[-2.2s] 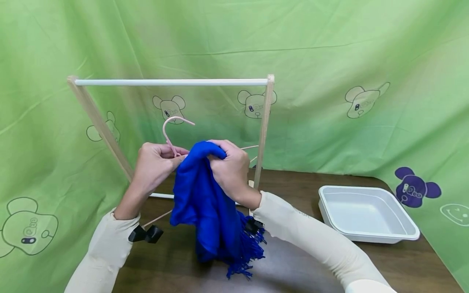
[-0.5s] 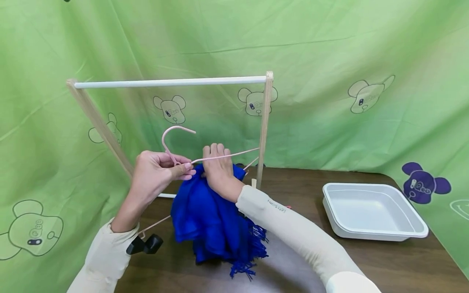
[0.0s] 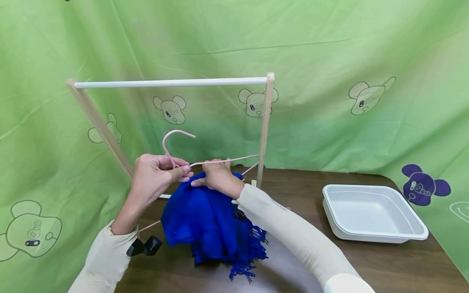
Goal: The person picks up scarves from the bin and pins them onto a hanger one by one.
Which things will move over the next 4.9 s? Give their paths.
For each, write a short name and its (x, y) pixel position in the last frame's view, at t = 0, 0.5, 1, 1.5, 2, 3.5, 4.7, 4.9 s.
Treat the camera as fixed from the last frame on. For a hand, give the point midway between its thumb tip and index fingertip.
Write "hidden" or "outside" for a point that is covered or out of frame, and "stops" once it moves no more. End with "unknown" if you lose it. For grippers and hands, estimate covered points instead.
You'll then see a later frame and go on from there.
blue fringed scarf: (210, 220) (204, 218) (199, 208) (200, 214) (204, 212) (206, 223) (206, 226) (199, 225)
pink wire hanger: (177, 170) (168, 167) (157, 160) (157, 163) (161, 169) (166, 160) (169, 167) (169, 168)
left hand: (202, 168) (193, 164) (182, 156) (182, 160) (186, 167) (190, 156) (194, 164) (195, 166)
right hand: (210, 181) (216, 178) (231, 175) (223, 188) (220, 167) (180, 206) (189, 200) (186, 186)

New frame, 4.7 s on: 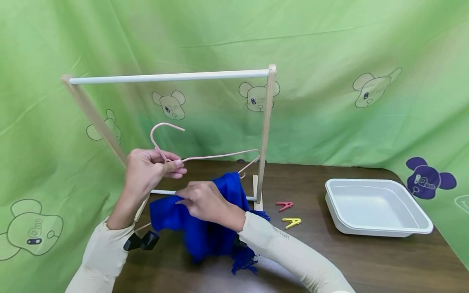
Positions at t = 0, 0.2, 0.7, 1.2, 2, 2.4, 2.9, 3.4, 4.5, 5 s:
blue fringed scarf: (207, 224) (201, 222) (197, 222) (199, 226) (198, 222) (195, 222) (183, 225) (180, 231) (174, 216) (182, 212)
pink wire hanger: (169, 164) (169, 166) (170, 169) (166, 166) (155, 154) (160, 159) (158, 167) (155, 170) (136, 148) (142, 154)
left hand: (194, 161) (195, 163) (195, 167) (191, 164) (181, 150) (187, 156) (184, 163) (182, 167) (165, 143) (171, 149)
right hand: (190, 198) (187, 183) (186, 177) (179, 187) (183, 191) (185, 190) (172, 178) (170, 189) (221, 195) (227, 177)

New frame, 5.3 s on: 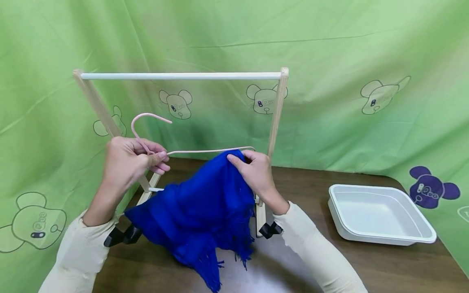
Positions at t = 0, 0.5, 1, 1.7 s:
pink wire hanger: (152, 156) (152, 151) (158, 141) hidden
left hand: (181, 153) (180, 145) (186, 136) unknown
right hand: (245, 162) (241, 161) (192, 184) unknown

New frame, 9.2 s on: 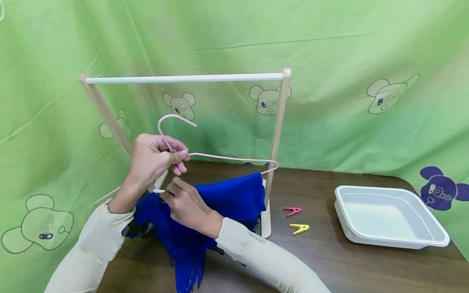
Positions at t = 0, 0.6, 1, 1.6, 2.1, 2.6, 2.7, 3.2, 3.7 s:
blue fringed scarf: (198, 218) (198, 219) (189, 221) (190, 219) (191, 217) (193, 212) (193, 212) stops
pink wire hanger: (174, 155) (177, 158) (179, 162) (177, 161) (177, 154) (178, 150) (177, 149) (175, 146) (167, 146)
left hand: (201, 153) (203, 156) (206, 162) (204, 161) (204, 152) (204, 148) (203, 147) (199, 146) (194, 146)
right hand: (176, 196) (180, 195) (176, 186) unknown

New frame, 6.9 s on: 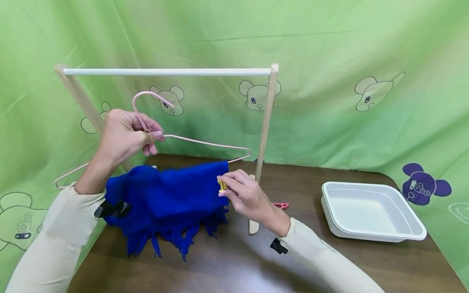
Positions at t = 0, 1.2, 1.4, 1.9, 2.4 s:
yellow clothespin: hidden (183, 175) (178, 173) (168, 171) (155, 172)

